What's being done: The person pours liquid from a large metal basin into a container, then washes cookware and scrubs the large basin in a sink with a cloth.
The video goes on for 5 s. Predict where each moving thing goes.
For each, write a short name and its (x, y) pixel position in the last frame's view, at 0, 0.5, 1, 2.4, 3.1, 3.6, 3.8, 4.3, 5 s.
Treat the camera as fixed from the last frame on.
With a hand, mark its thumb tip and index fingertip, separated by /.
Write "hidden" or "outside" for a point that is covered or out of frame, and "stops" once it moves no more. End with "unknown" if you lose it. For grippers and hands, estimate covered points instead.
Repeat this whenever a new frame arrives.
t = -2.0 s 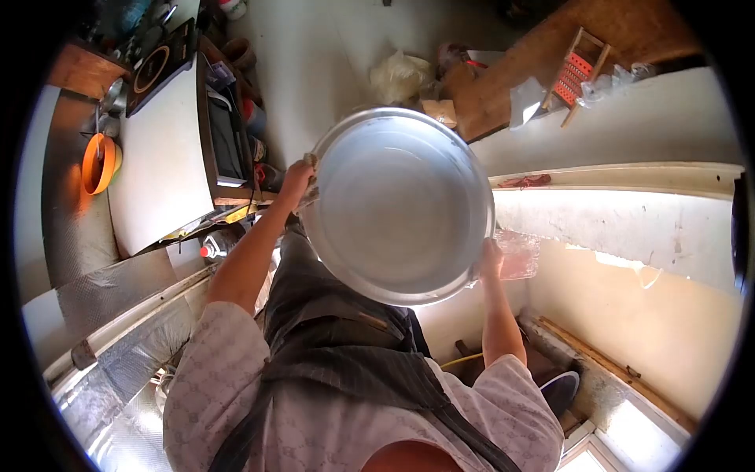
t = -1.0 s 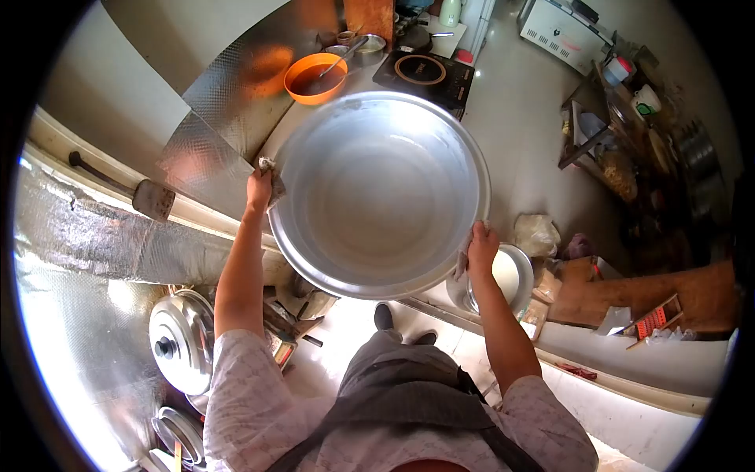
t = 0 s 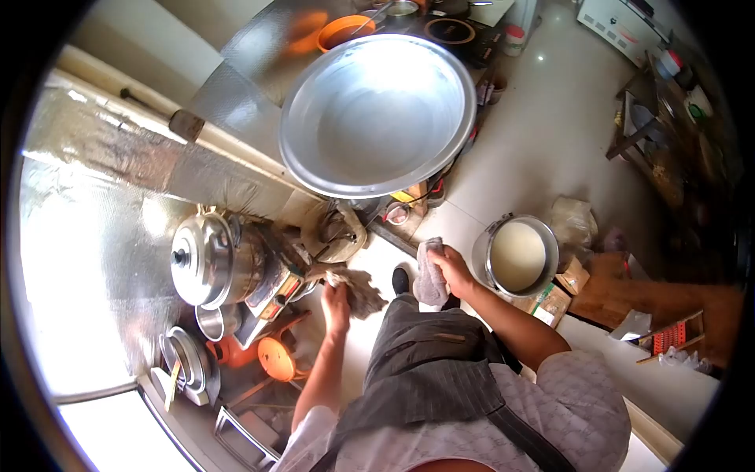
gray-brown dishcloth: (356, 290) (320, 353) (291, 363) (343, 301) hidden hidden hidden hidden (609, 47)
pale pinkish cloth: (431, 273) (237, 251) (183, 254) (183, 254) hidden hidden hidden hidden hidden
left hand: (341, 282)/(347, 279) (316, 357)/(318, 356) (287, 361)/(290, 358) (345, 294)/(346, 295) (415, 238)/(414, 240) (509, 137)/(506, 141) (518, 114)/(516, 119) (538, 59)/(536, 61) (610, 47)/(610, 48)
right hand: (429, 251)/(426, 253) (227, 273)/(211, 257) (211, 313)/(202, 307) (484, 333)/(485, 335) (536, 239)/(531, 232) (601, 106)/(601, 111) (603, 92)/(602, 99) (645, 77)/(643, 79) (661, 99)/(658, 99)

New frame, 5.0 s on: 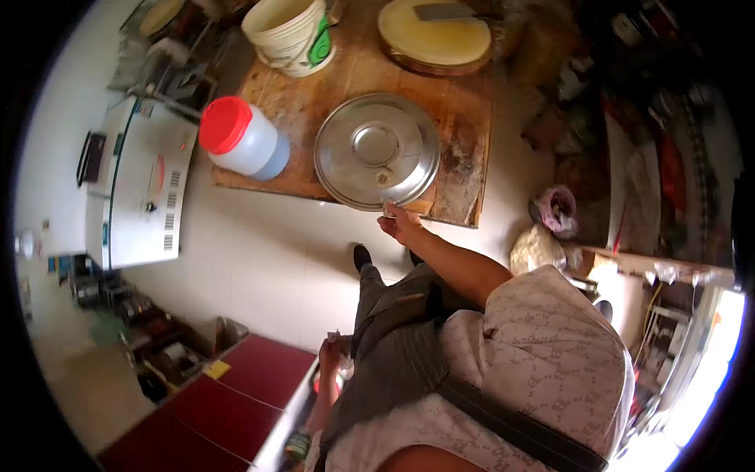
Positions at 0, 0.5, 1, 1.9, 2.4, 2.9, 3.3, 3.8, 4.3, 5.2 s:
gray-brown dishcloth: (339, 342) (310, 263) (414, 282) (549, 297) (569, 336) (588, 342) (583, 330) (594, 314) (609, 297) (562, 314)
round steel pot lid: (376, 151) (398, 145) (559, 333) (605, 355) (603, 369) (611, 361) (618, 336) (620, 339) (612, 352) (613, 326)
left hand: (337, 339)/(339, 339) (299, 247)/(309, 248) (490, 279)/(510, 279) (561, 282)/(553, 289) (576, 331)/(565, 332) (594, 337)/(586, 339) (591, 325)/(580, 325) (602, 304)/(594, 306) (607, 297)/(607, 300) (564, 312)/(560, 313)
right hand: (388, 202)/(387, 209) (404, 162)/(410, 159) (553, 369)/(553, 360) (595, 369)/(593, 368) (594, 381)/(592, 379) (601, 376)/(601, 373) (609, 352)/(608, 350) (610, 360)/(608, 359) (603, 378)/(599, 376) (606, 348)/(604, 346)

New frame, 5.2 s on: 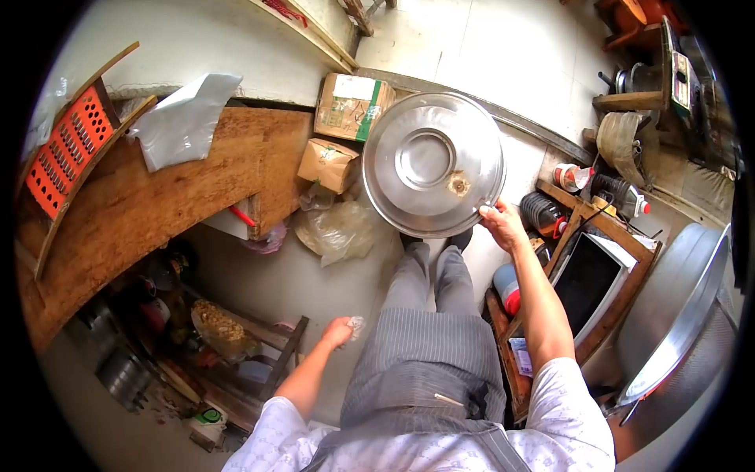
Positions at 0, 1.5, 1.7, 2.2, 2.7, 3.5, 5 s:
gray-brown dishcloth: (355, 327) (447, 294) (598, 339) (601, 417) (609, 405) (626, 382) hidden
round steel pot lid: (433, 165) (450, 170) (450, 170) (450, 170) hidden hidden hidden
left hand: (351, 327)/(355, 326) (443, 290)/(460, 281) (591, 348)/(604, 330) (673, 366)/(666, 357) unknown
right hand: (482, 207)/(481, 199) (535, 366)/(531, 360) (584, 416)/(597, 389) (602, 423)/(605, 407) (609, 419)/(615, 394) (630, 390)/(626, 375) unknown

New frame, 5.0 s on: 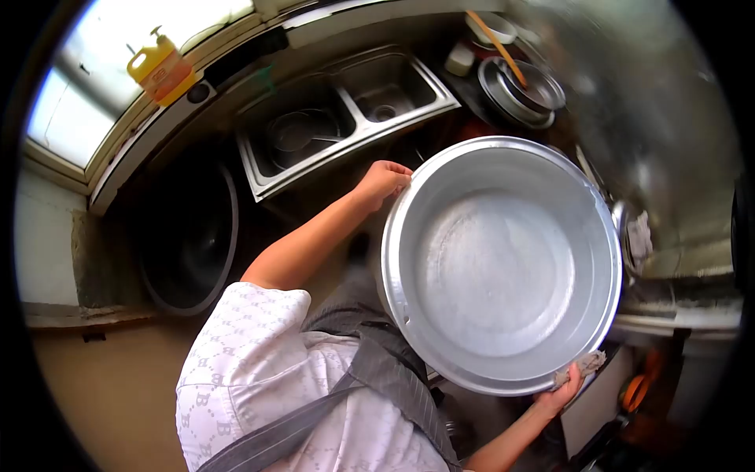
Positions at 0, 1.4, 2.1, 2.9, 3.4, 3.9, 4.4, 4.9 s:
large aluminum basin: (501, 265) (421, 96) (386, 76) stops
gray-brown dishcloth: (582, 368) (471, 158) (311, 131) (296, 143) (288, 134) (293, 143) (320, 141) (300, 139)
left hand: (410, 182)/(414, 179) (325, 133)/(323, 134) (280, 151)/(286, 155) (282, 152)/(281, 154) (282, 147)/(284, 151) (289, 153)/(286, 156) stops
right hand: (573, 368)/(580, 352) (485, 140)/(475, 139) (310, 131)/(312, 133) (295, 149)/(291, 145) (284, 137)/(282, 136) (286, 143)/(286, 148) (317, 146)/(317, 139) (299, 147)/(295, 146)

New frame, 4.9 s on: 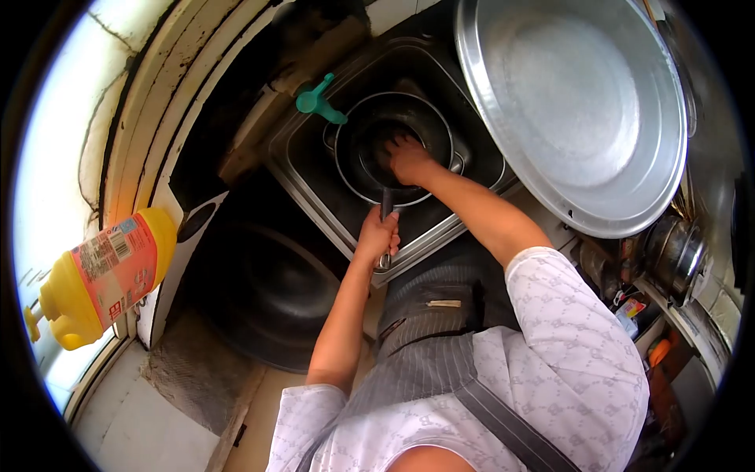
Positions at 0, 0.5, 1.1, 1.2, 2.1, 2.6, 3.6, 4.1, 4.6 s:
gray-brown dishcloth: (392, 149) (355, 141) (380, 185) (394, 178) (410, 119) (413, 136) (353, 131) (422, 125) (398, 152)
long-handled steel saucepan: (387, 153) (386, 150) (391, 156) (392, 155) (376, 157) (366, 156) (377, 171) (395, 165) (390, 163)
left hand: (397, 214)/(393, 215) (400, 211)/(401, 212) (396, 211)/(392, 215) (392, 211)/(387, 215) (383, 202)/(388, 211) (374, 209)/(388, 218) (393, 243)/(387, 244) (398, 252)/(393, 254) (410, 212)/(406, 217)
right hand: (396, 167)/(386, 160) (351, 139)/(350, 136) (374, 176)/(371, 179) (395, 183)/(394, 185) (441, 127)/(439, 120) (406, 155)/(400, 139) (345, 142)/(347, 138) (412, 115)/(401, 129) (379, 158)/(400, 132)

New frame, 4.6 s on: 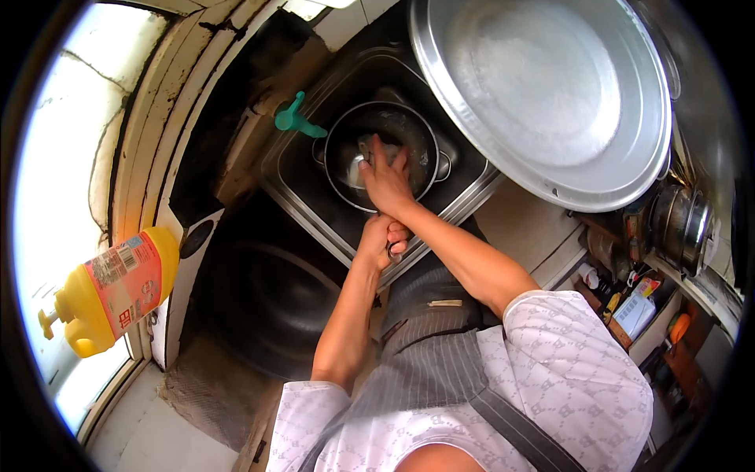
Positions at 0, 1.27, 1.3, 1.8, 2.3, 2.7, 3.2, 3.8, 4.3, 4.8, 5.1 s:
gray-brown dishcloth: (380, 157) (390, 131) (386, 130) hidden hidden hidden hidden hidden hidden (397, 187) (345, 189)
long-handled steel saucepan: (372, 168) (373, 171) (373, 170) (379, 180) (338, 195) (392, 178) (694, 130) (652, 60) hidden hidden hidden
left hand: (398, 213)/(394, 218) (388, 243)/(387, 243) (388, 247)/(387, 247) (372, 297)/(380, 289) (380, 287)/(374, 287) (413, 311)/(390, 306) (661, 284)/(685, 257) (551, 282)/(547, 273) (362, 217)/(367, 217) (368, 200)/(369, 195) (366, 202)/(366, 196)
right hand: (362, 165)/(380, 138) (390, 128)/(383, 124) (389, 124)/(382, 125) (386, 137)/(379, 146) (423, 175)/(415, 170) (437, 314)/(409, 287) (700, 227)/(695, 220) (647, 166)/(642, 167) (411, 212)/(399, 207) (403, 195)/(405, 189) (341, 196)/(337, 186)

